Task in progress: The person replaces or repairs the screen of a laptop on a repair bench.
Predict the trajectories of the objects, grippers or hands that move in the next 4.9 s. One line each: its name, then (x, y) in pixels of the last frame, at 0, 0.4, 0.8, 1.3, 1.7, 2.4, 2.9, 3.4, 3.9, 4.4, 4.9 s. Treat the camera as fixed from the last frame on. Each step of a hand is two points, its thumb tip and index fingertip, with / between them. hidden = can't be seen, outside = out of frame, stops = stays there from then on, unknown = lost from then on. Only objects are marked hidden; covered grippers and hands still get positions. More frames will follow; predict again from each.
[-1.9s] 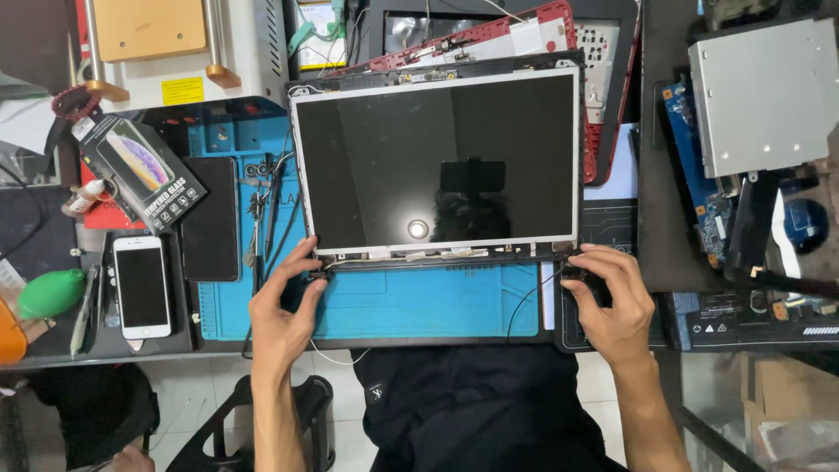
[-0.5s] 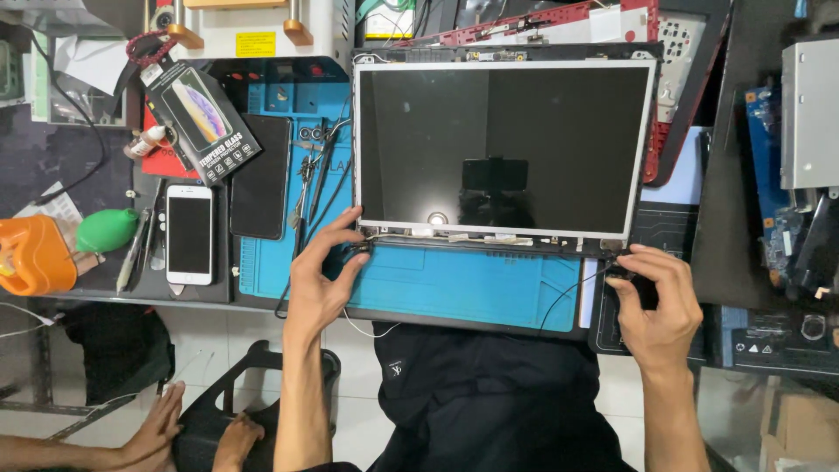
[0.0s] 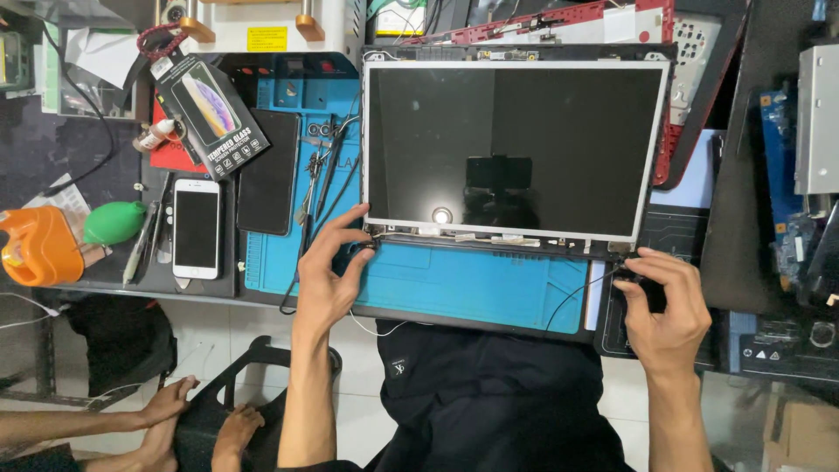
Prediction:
left hand: (370, 253)/(367, 240) (371, 254)/(367, 241) (370, 255)/(367, 244) (363, 251)/(351, 238) (366, 260)/(358, 255) (375, 266)/(369, 260) (375, 268)/(376, 249) (375, 263)/(376, 242) (383, 261)/(382, 242) stops
right hand: (621, 274)/(637, 266) (622, 273)/(637, 268) (625, 274)/(638, 267) (622, 273)/(636, 265) (620, 274)/(637, 265) (622, 274)/(639, 269) (613, 275)/(634, 261) (453, 272)/(450, 242) (406, 261)/(387, 228) (410, 263)/(384, 230) (415, 262)/(383, 233)

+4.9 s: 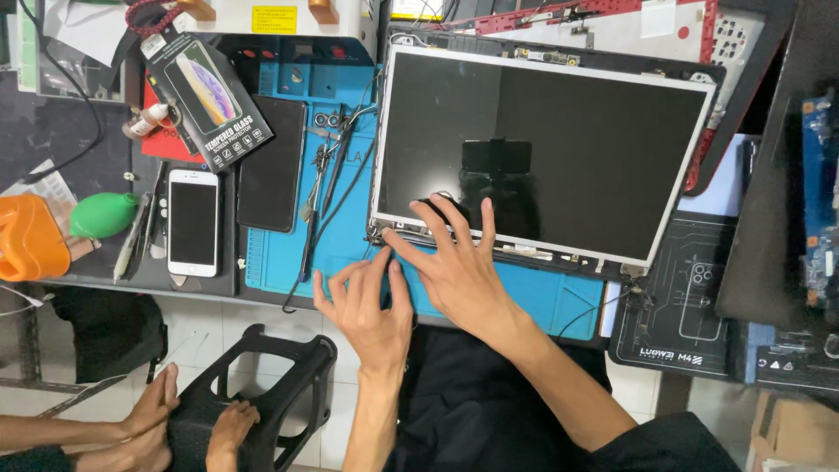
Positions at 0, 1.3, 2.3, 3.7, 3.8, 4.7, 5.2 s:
left hand: (394, 266)/(388, 249) (392, 258)/(386, 253) (371, 257)/(364, 253) (362, 240)/(359, 232) (370, 241)/(366, 231) (405, 280)/(402, 269) (392, 264)/(380, 252)
right hand: (421, 266)/(389, 235) (435, 255)/(389, 237) (449, 259)/(388, 236) (446, 261)/(389, 238) (444, 259)/(390, 239) (443, 260)/(389, 240) (451, 264)/(391, 239)

